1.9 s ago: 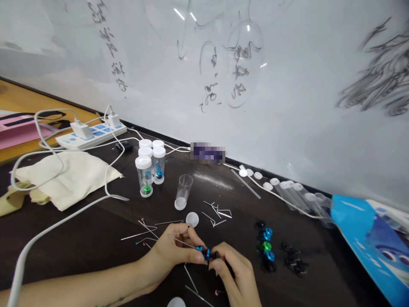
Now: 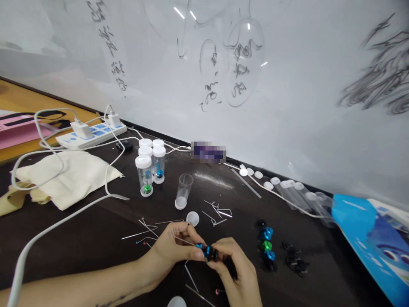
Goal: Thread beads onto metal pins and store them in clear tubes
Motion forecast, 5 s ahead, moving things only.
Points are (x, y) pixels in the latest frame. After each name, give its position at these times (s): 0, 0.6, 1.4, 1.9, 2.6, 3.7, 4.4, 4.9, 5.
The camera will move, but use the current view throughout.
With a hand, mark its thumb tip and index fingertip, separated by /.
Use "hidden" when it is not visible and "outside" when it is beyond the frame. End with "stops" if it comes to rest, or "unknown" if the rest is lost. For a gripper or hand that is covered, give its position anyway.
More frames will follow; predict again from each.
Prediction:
right hand: (213, 256)/(212, 257) (214, 257)/(213, 258) (217, 256)/(219, 279) (216, 255)/(214, 259) (215, 257)/(214, 262) (214, 256)/(214, 263) (217, 258)/(216, 273) (217, 256)/(211, 252) (216, 256)/(212, 259)

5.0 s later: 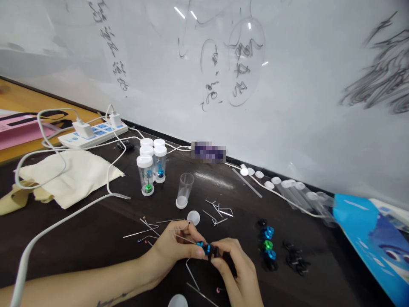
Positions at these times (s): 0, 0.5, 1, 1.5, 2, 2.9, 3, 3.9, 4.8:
right hand: (217, 255)/(213, 257) (216, 256)/(215, 264) (215, 256)/(215, 262) (221, 255)/(218, 276) (218, 255)/(216, 268) (215, 257)/(217, 272) (220, 255)/(217, 274) (217, 255)/(214, 267) (216, 255)/(213, 264)

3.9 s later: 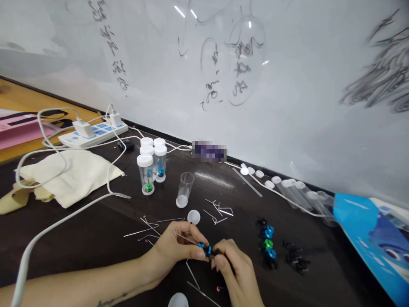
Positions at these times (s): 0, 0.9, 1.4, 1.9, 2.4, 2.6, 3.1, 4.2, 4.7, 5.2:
metal pin with blue and black beads: (206, 249) (206, 248) (205, 247) (206, 246) (204, 241) (204, 241) (205, 243) (205, 245) stops
left hand: (208, 256)/(205, 244) (208, 255)/(204, 243) (207, 254)/(204, 242) (207, 253)/(204, 242) (205, 243)/(203, 235) (205, 244)/(203, 235) (207, 248)/(204, 239) (207, 250)/(204, 241) stops
right hand: (218, 254)/(214, 266) (216, 254)/(214, 263) (215, 254)/(215, 264) (216, 253)/(211, 259) (230, 255)/(214, 241) (229, 255)/(212, 251) (224, 253)/(213, 250) (216, 252)/(211, 261) (219, 250)/(212, 261) (213, 254)/(212, 255)

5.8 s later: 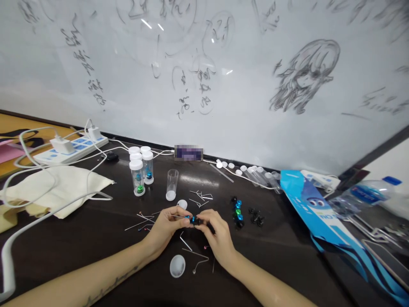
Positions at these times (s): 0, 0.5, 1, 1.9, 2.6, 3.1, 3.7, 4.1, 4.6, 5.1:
right hand: (199, 223)/(196, 221) (198, 221)/(198, 231) (198, 224)/(198, 226) (200, 220)/(200, 235) (198, 223)/(197, 226) (197, 224)/(197, 225) (197, 223)/(199, 234) (199, 222)/(201, 238) (198, 222)/(198, 227) (199, 220)/(197, 224)

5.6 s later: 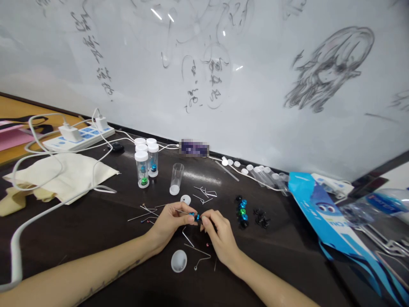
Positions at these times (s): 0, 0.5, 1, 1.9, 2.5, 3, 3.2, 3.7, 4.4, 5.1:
right hand: (204, 217)/(202, 228) (202, 220)/(201, 222) (201, 220)/(201, 220) (202, 219)/(203, 231) (201, 221)/(202, 223) (199, 223)/(202, 226) (201, 221)/(204, 232) (204, 219)/(205, 235) (205, 218)/(203, 230) (202, 222)/(201, 221)

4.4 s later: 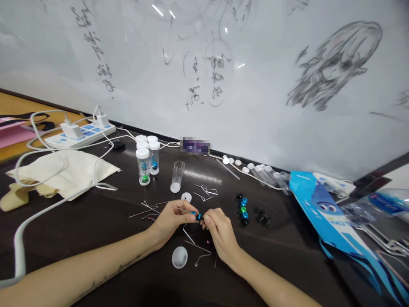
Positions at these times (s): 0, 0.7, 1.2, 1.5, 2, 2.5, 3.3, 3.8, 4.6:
right hand: (206, 215)/(204, 228) (203, 219)/(202, 218) (200, 220)/(203, 209) (206, 217)/(204, 210) (204, 216)/(202, 219) (203, 219)/(202, 217) (204, 220)/(201, 218) (204, 219)/(202, 218) (206, 215)/(204, 228)

